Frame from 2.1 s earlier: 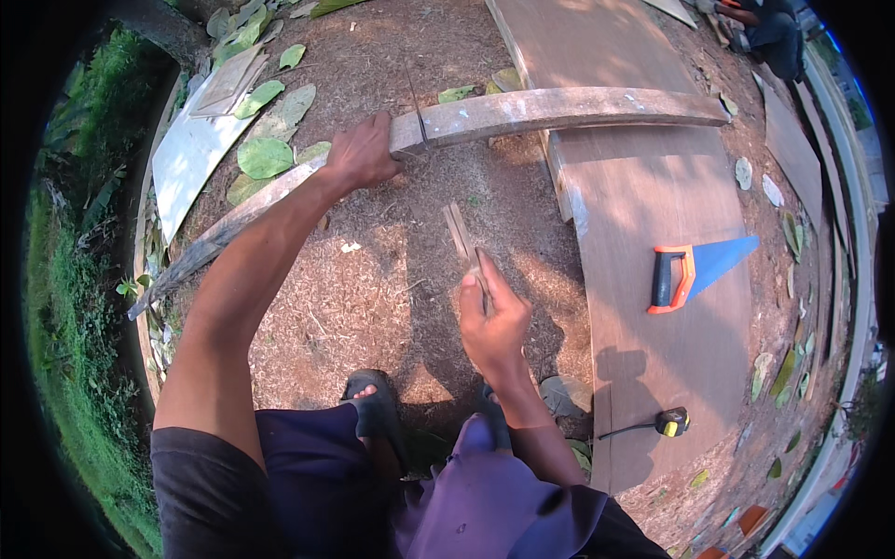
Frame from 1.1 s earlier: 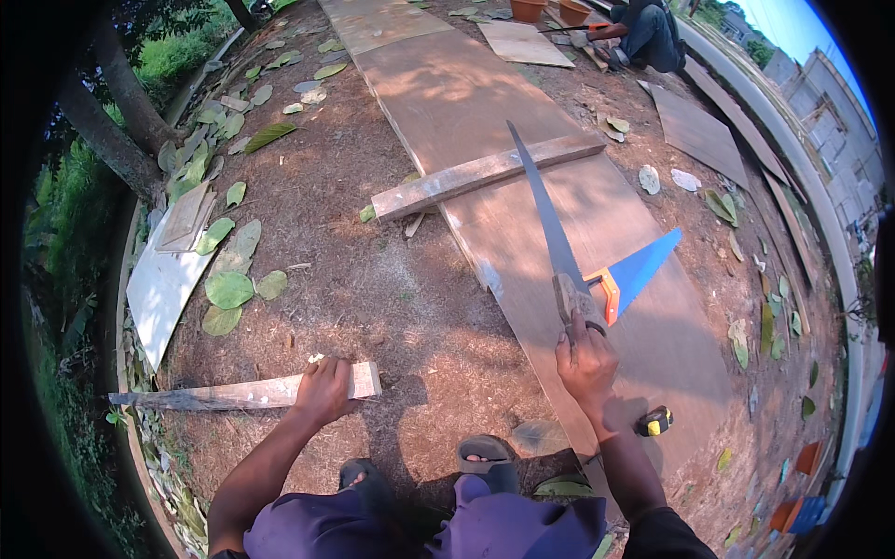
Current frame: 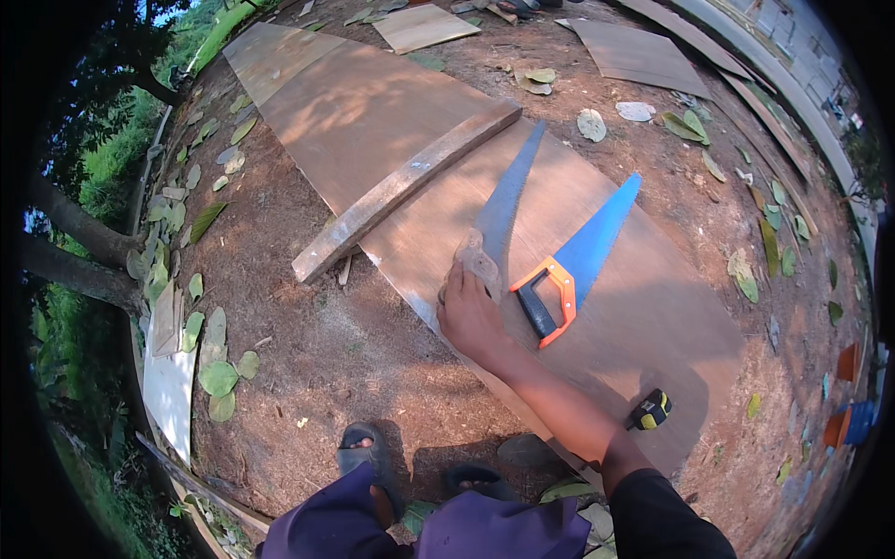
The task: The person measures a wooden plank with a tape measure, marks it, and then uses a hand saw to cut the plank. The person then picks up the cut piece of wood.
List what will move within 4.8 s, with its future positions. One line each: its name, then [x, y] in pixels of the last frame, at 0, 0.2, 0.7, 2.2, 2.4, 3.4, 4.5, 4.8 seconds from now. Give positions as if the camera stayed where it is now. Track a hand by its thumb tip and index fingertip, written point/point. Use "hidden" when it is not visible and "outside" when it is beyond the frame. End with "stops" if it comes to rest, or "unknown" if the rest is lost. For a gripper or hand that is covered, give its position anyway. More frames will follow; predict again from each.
long wooden plank: [210, 493] [198, 476] stops
short wooden plank: [408, 182] [408, 182] [408, 182] [472, 387] [501, 395] [519, 438] [535, 432] [540, 429]
black and yellow tape measure: [650, 409] [650, 409] hidden [690, 346] stops
left hand: [336, 519]/[319, 498] [347, 534]/[334, 513] [301, 356]/[291, 346] [291, 339]/[302, 334] [320, 320]/[325, 312] [412, 344]/[419, 326] [430, 349]/[423, 335] [439, 356]/[434, 341]
right hand: [443, 308]/[461, 262] [445, 307]/[451, 269] [501, 337]/[500, 297] [674, 399]/[697, 390] [643, 435]/[655, 424] [635, 521]/[635, 514] stops

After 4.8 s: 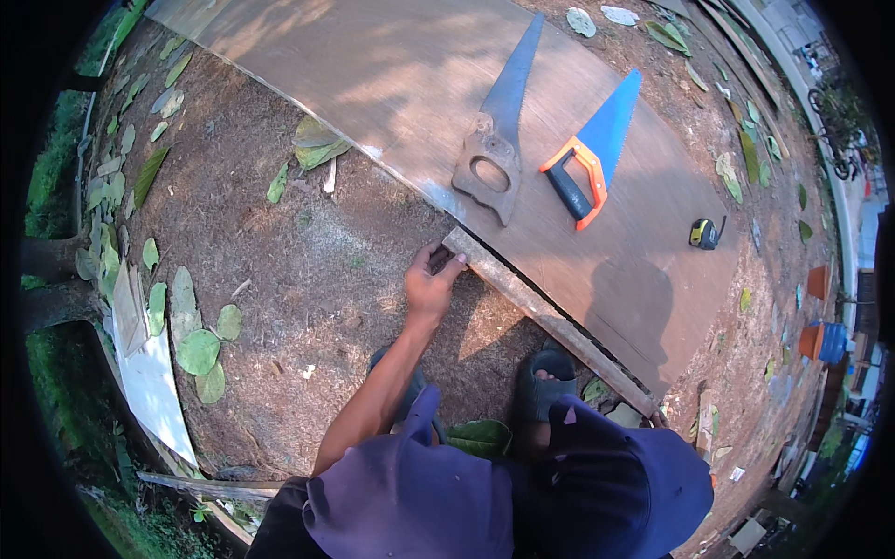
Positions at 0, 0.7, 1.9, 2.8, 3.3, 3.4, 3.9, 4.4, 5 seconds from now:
short wooden plank: [557, 324] [562, 339] [601, 293] [610, 302] [549, 339] [546, 337] [547, 336] [553, 320] [550, 316]
left hand: [460, 255]/[446, 240] [443, 248]/[421, 219] [368, 206]/[383, 209] [342, 244]/[348, 253] [398, 236]/[395, 230] [405, 228]/[401, 224] [428, 223]/[423, 222] [451, 236]/[439, 219] [454, 236]/[438, 225]
right hand: [654, 411]/[650, 406] [667, 387]/[651, 388] [772, 449]/[801, 384] [762, 385]/[763, 364] [648, 402]/[638, 401] [642, 402]/[631, 404] [650, 398]/[644, 395] [665, 397]/[660, 398] [668, 398]/[665, 396]

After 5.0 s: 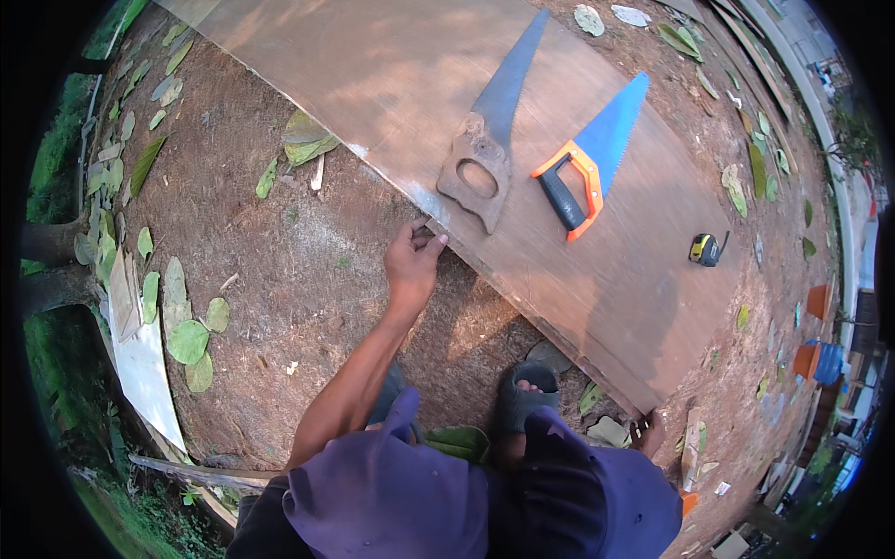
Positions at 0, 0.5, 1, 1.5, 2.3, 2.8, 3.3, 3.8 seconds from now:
left hand: [441, 238]/[426, 226] [428, 232]/[409, 211] [423, 237]/[405, 218] [442, 238]/[418, 219] [452, 238]/[423, 220] [451, 232]/[430, 218] [443, 227]/[433, 218] [446, 224]/[436, 216]

